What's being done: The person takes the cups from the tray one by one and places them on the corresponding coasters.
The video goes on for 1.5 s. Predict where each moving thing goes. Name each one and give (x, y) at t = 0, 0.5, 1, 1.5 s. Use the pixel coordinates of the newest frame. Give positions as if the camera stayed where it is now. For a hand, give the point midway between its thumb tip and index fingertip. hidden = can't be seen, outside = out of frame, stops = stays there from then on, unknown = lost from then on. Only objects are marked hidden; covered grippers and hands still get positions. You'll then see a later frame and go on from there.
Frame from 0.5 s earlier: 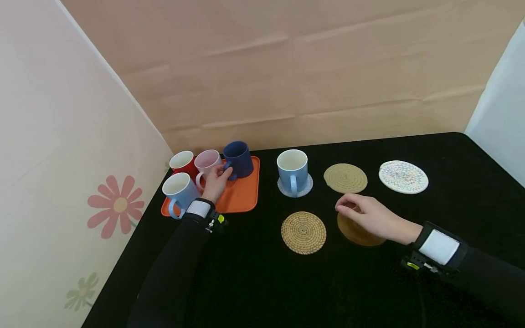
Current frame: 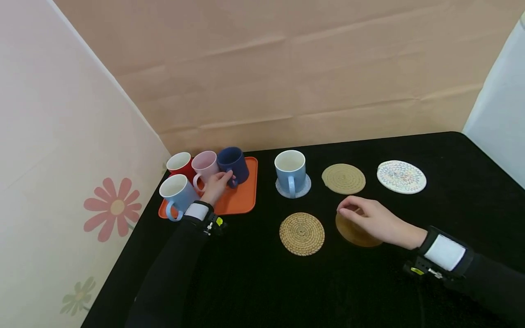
dark blue mug: (233, 165) (235, 173) (238, 173) (251, 147)
left hand: (235, 175) (234, 183) (235, 186) (252, 165)
right hand: (346, 212) (348, 214) (359, 203) (369, 182)

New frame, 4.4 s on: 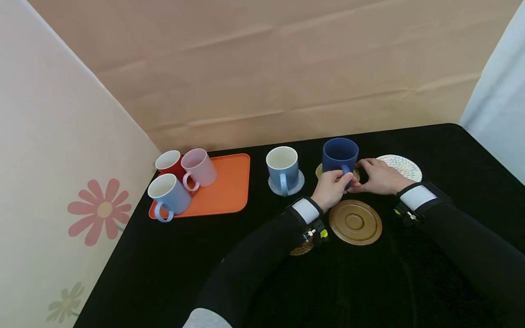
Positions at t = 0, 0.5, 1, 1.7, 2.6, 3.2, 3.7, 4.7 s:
left hand: (361, 178) (363, 178) (364, 178) (366, 178) (274, 196) (209, 188) (192, 180) (212, 180)

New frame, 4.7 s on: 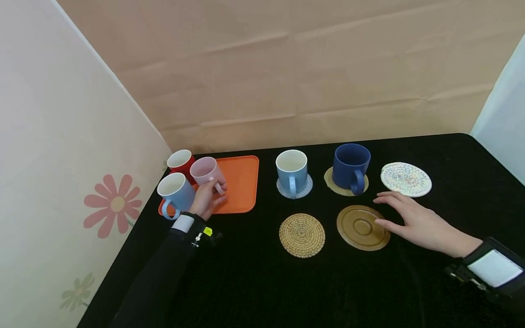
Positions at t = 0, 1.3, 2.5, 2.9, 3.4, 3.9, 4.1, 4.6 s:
pink mug: (208, 175) (227, 182) (232, 186) (235, 188) stops
left hand: (222, 180) (245, 188) (218, 173) (221, 178) (226, 209) (230, 213) stops
right hand: (383, 213) (374, 214) (325, 222) (284, 214) (252, 196) (246, 200) (247, 200) (253, 199)

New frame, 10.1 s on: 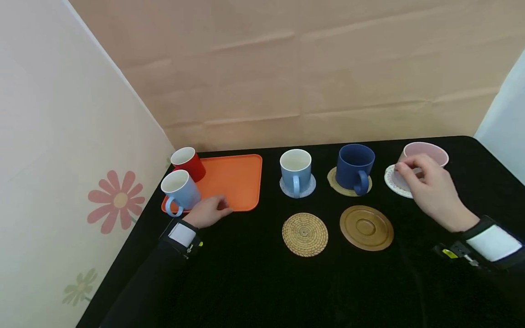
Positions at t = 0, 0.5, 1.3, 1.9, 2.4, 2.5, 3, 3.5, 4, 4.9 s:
light blue mug: (180, 190) (180, 190) (184, 189) (211, 189) (231, 186) (233, 186) (239, 185) stops
left hand: (233, 212) (186, 189) (179, 183) (209, 183) (228, 181) (230, 181) (234, 182) (223, 211) stops
right hand: (408, 168) (345, 206) (338, 218) (340, 221) (341, 223) (342, 223) (334, 223) (298, 213) (253, 204) (242, 201)

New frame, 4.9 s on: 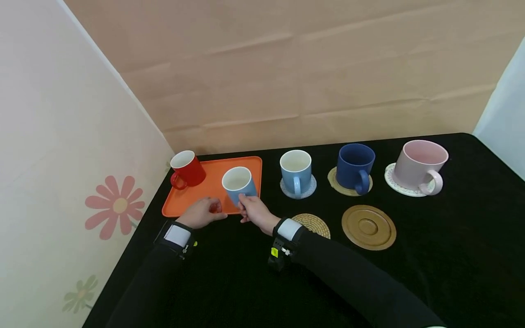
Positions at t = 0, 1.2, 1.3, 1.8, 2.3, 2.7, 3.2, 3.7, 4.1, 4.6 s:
light blue mug: (240, 187) (257, 183) (261, 186) (280, 200) (297, 215) (304, 217) (306, 221) stops
left hand: (225, 216) (234, 208) (240, 196) (259, 187) (280, 196) (288, 195) (293, 198) (294, 198) (289, 201) (274, 209)
right hand: (243, 203) (272, 201) (277, 204) (298, 223) (307, 248) (310, 251) (310, 255) (308, 255) (320, 247) (342, 241)

